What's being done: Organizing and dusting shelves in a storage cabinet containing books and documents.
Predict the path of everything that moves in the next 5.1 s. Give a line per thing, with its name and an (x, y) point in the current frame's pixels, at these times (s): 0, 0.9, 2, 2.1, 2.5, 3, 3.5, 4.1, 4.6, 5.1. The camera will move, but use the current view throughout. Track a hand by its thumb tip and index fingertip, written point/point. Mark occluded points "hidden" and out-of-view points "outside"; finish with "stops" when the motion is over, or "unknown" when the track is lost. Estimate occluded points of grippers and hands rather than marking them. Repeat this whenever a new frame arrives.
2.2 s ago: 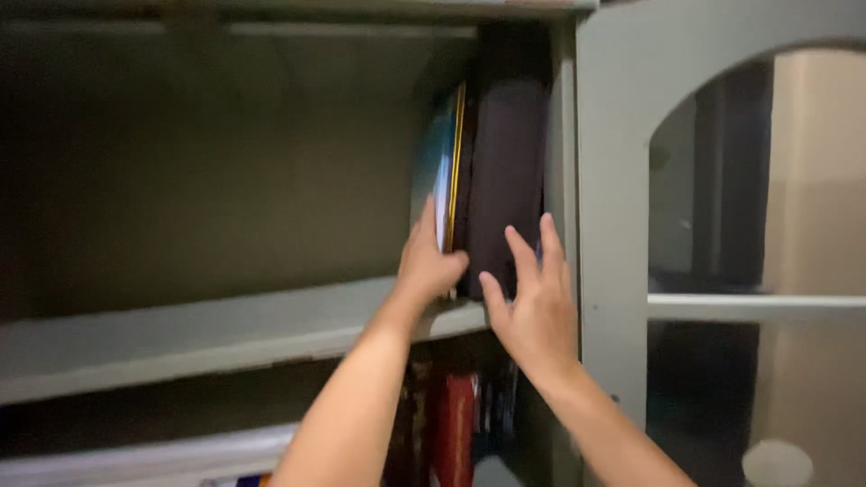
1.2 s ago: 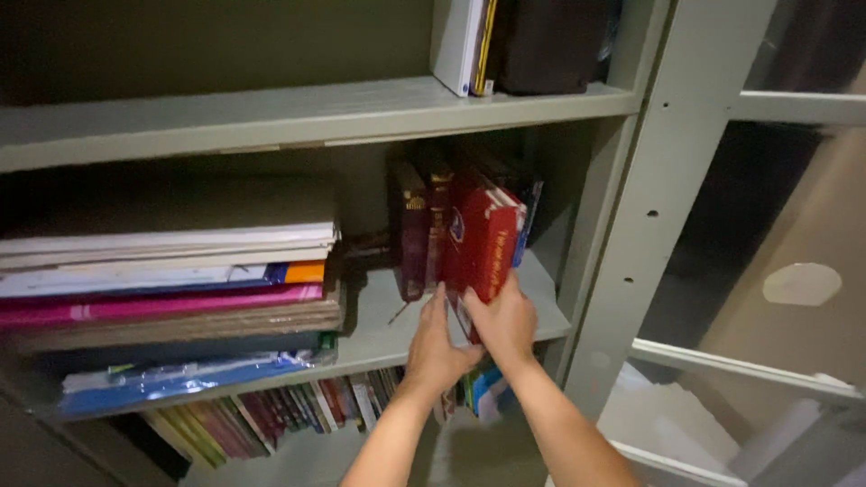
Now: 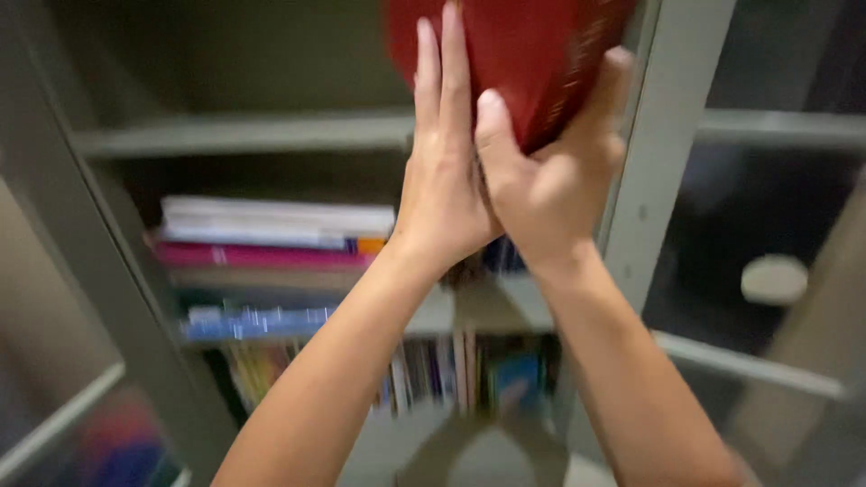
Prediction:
red hardcover fairy tale book: (514, 54) outside outside outside outside stops
pair of maroon Bibles: (465, 188) (465, 188) (465, 188) (465, 188) (467, 217) (463, 219) (460, 245) (459, 250) (426, 135) outside
left hand: (527, 150)/(436, 31) (498, 33)/outside (497, 79)/outside (484, 84)/(449, 15) (462, 245)/(436, 213) (474, 273)/(451, 256) (472, 289)/(435, 254) (473, 289)/(414, 244) (416, 254)/(316, 155) (410, 24)/outside
right hand: (494, 104)/(577, 55) outside (512, 40)/(526, 10) (515, 80)/(519, 65) (491, 227)/(510, 225) (452, 248)/(469, 231) (446, 280)/(471, 248) (434, 293)/(476, 244) (383, 268)/(447, 192) outside

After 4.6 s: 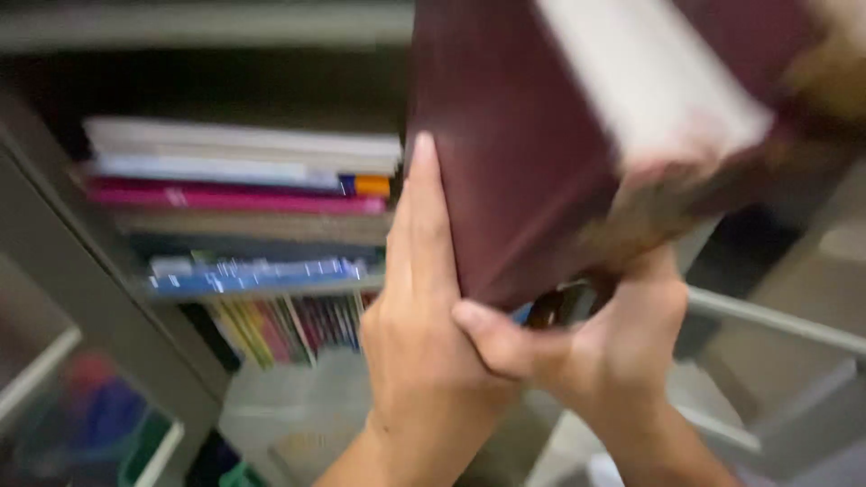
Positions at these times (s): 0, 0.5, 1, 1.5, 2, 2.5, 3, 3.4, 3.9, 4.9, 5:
pair of maroon Bibles: (595, 135) outside outside outside outside outside outside outside outside stops
stack of white folders and papers: (244, 139) (244, 139) (244, 139) (244, 139) (244, 139) (244, 139) (244, 139) (244, 139) (244, 139) (185, 144) (189, 143)
left hand: (516, 280)/(406, 147) outside outside outside outside outside outside outside (300, 190)/(284, 144) (191, 266)/(177, 211) (188, 266)/(172, 210)
right hand: (472, 296)/(560, 197) outside outside outside outside outside outside outside (340, 128)/(323, 97) (218, 191)/(243, 162) (222, 188)/(248, 157)

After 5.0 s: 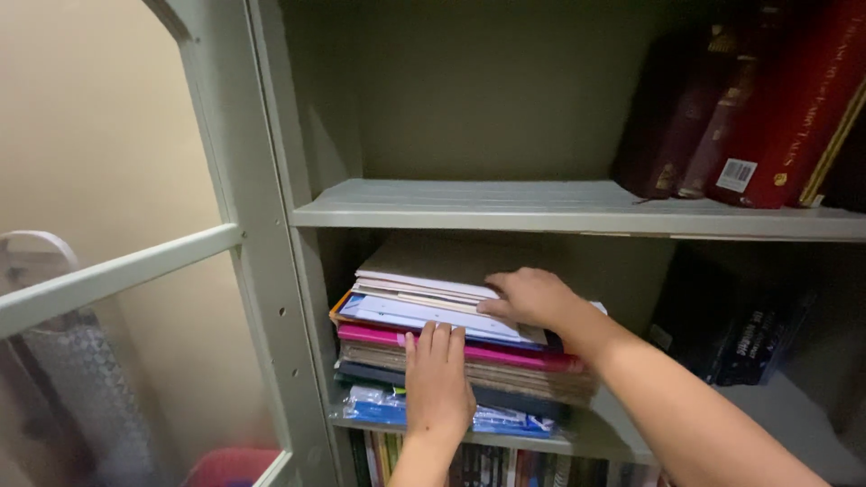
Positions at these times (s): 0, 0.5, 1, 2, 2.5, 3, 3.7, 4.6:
stack of white folders and papers: (460, 273) (468, 272) (479, 261) (448, 329) (462, 352) (472, 336) (475, 338) (476, 345)
left hand: (457, 373)/(457, 325) (461, 385)/(458, 320) (460, 387)/(460, 327) (477, 372)/(465, 348) (477, 388)/(469, 363) (483, 370)/(470, 347) (486, 377)/(477, 354) (484, 389)/(479, 366)
right hand: (479, 309)/(488, 284) (484, 310)/(489, 290) (490, 292)/(478, 237) (493, 389)/(486, 337) (500, 324)/(495, 307) (507, 304)/(493, 285) (519, 327)/(479, 311) (527, 330)/(464, 300)

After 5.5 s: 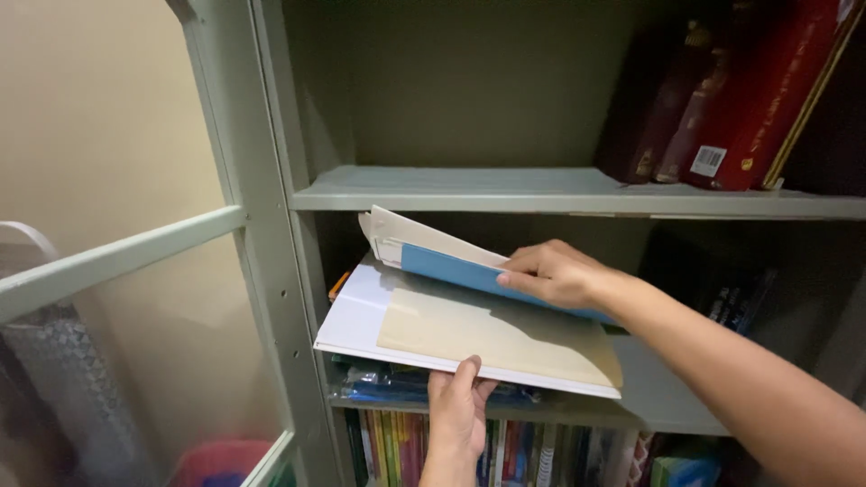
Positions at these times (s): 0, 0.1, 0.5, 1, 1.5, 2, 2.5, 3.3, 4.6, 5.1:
stack of white folders and papers: (467, 314) (465, 315) (460, 308) (469, 307) (473, 306) (467, 309) (467, 310) (467, 306) (475, 318) (464, 274)
left hand: (473, 360)/(468, 340) (472, 361)/(466, 342) (460, 336)/(458, 319) (465, 340)/(463, 323) (468, 351)/(466, 333) (474, 348)/(467, 330) (473, 360)/(468, 342) (483, 368)/(473, 341) (473, 350)/(457, 347) unknown
right hand: (501, 281)/(500, 276) (501, 280)/(502, 279) (487, 323)/(471, 302) (512, 312)/(478, 294) (530, 296)/(473, 261) (516, 338)/(471, 304) (508, 329)/(476, 304) (509, 337)/(472, 330) (588, 320)/(611, 304) unknown

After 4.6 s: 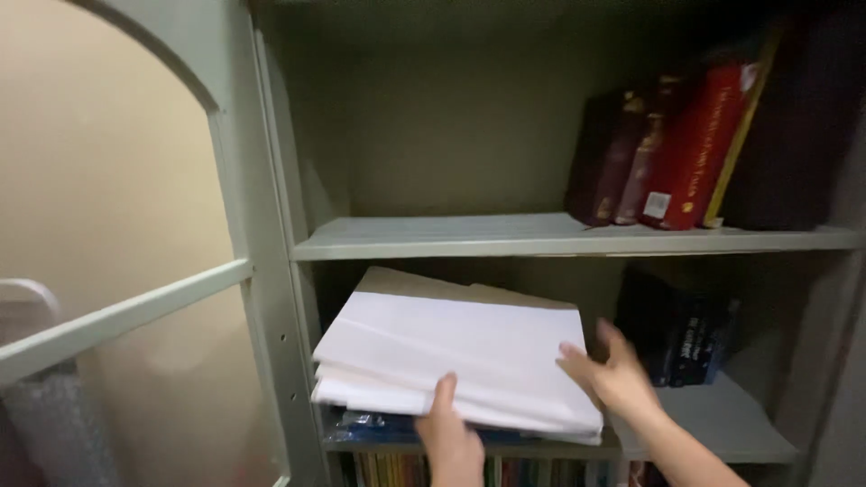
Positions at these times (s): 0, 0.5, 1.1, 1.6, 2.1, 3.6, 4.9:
stack of white folders and papers: (457, 354) (442, 313) (415, 237) (429, 180) (418, 186) (412, 213) (412, 213)
thin white booklets: hidden hidden hidden (409, 297) (409, 297) (420, 312) (614, 343)

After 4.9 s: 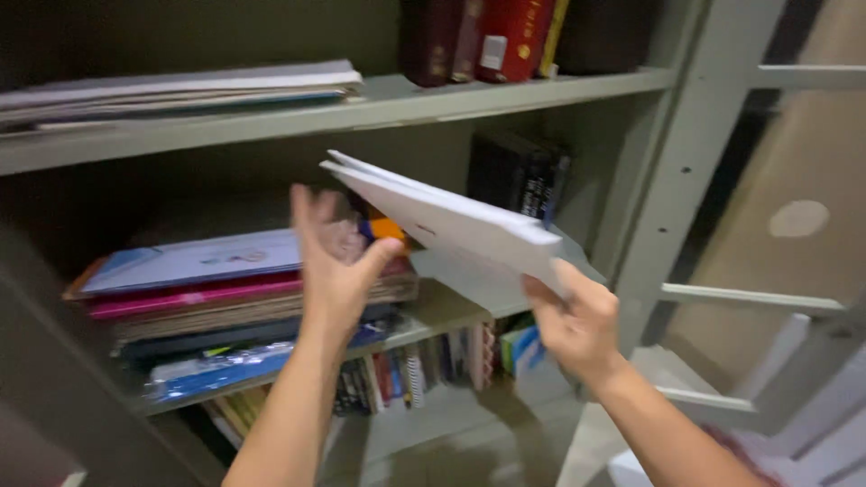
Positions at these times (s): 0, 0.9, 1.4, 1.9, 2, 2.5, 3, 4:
thin white booklets: (453, 227) (510, 183) (524, 202) (578, 426) (570, 429) (509, 404) stops
left hand: (392, 243)/(311, 187) (535, 239)/(497, 199) (529, 245)/(467, 203) (559, 398)/(513, 336) (550, 411)/(509, 356) (470, 396)/(453, 360) (474, 345)/(466, 327) (471, 316)/(466, 307)
right hand: (530, 285)/(529, 264) (517, 219)/(514, 217) (531, 264)/(533, 269) outside outside (527, 474)/(531, 462) outside/(523, 465) (518, 442)/(517, 442)

